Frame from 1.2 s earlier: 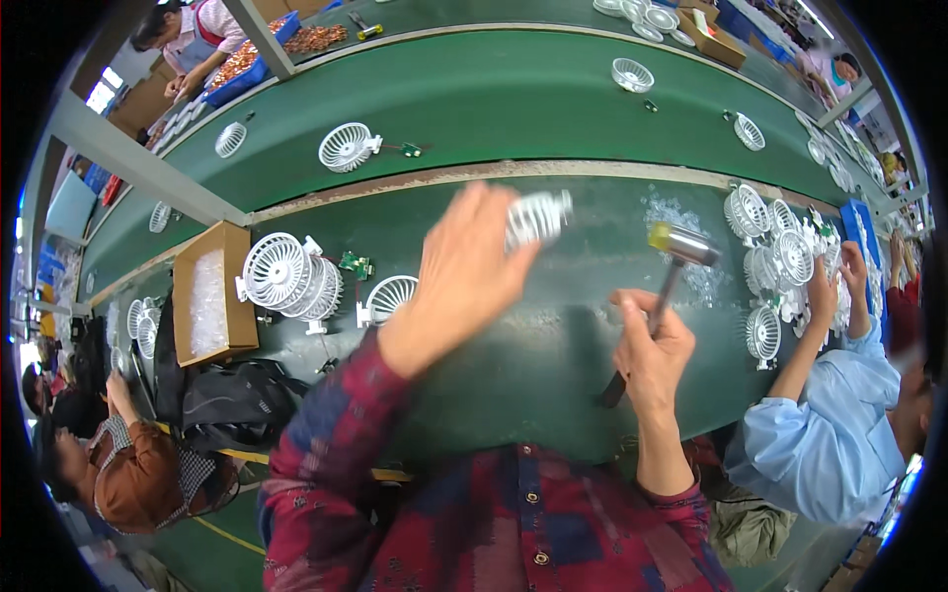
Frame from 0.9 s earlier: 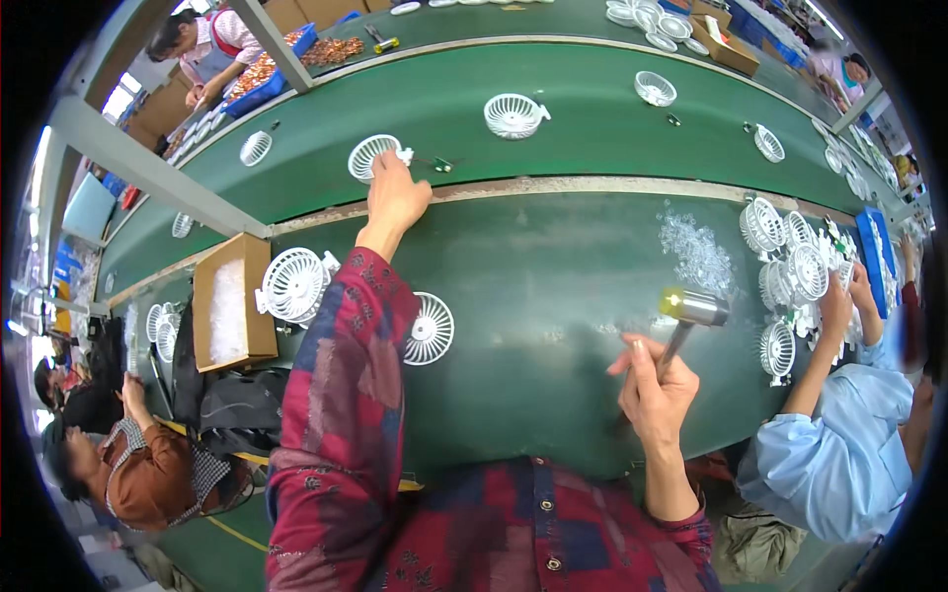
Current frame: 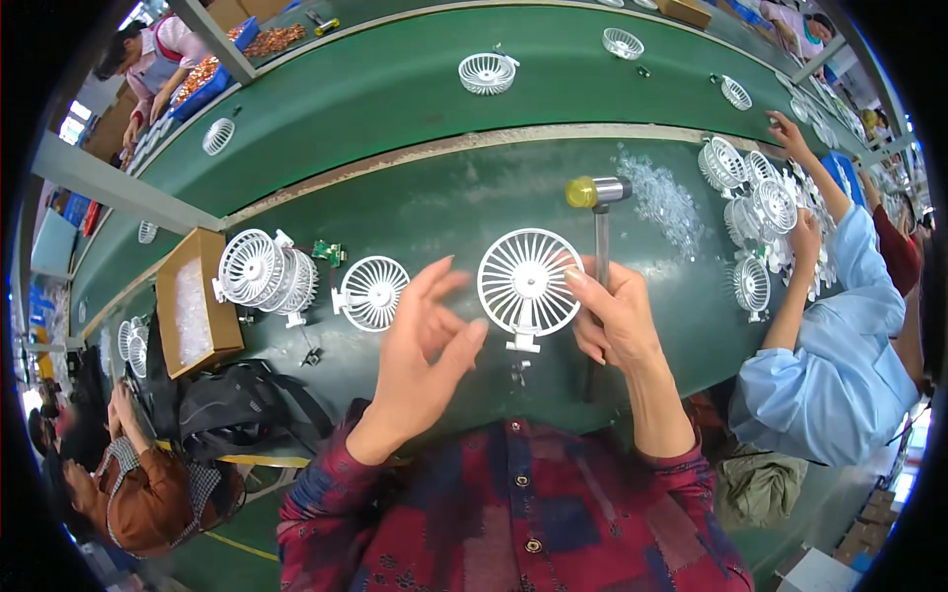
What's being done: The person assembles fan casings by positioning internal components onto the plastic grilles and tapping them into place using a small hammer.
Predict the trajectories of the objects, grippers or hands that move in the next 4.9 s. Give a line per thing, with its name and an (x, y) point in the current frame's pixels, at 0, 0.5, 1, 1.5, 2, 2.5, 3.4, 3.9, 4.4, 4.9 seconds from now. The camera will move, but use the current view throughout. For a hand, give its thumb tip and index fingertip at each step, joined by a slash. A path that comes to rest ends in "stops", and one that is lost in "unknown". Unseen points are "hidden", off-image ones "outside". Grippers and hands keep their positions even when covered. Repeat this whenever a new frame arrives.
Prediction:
small hammer with yellow tip: (601, 244) (562, 244) (538, 300) (531, 303) (506, 346) (555, 259) (652, 227) (621, 235) (585, 275) (599, 270)
white fan grille with wired circuit board: (529, 281) (494, 289) (471, 274) (472, 279) (506, 302) (508, 308) (512, 321) (504, 328) (527, 341) (527, 339)
left hand: (473, 328)/(458, 268) (496, 317)/(521, 318) (481, 305)/(503, 301) (489, 318)/(500, 307) (485, 310)/(511, 331) (522, 351)/(529, 323) (511, 362)/(518, 337) (512, 355)/(494, 294) (532, 373)/(517, 301) (533, 365)/(514, 294)
right hand: (571, 271)/(551, 272) (530, 272)/(523, 260) (524, 353)/(523, 323) (530, 345)/(537, 317) (530, 344)/(525, 320) (553, 286)/(564, 285) (634, 239)/(639, 245) (604, 270)/(608, 266) (568, 292)/(555, 309) (570, 298)/(550, 309)

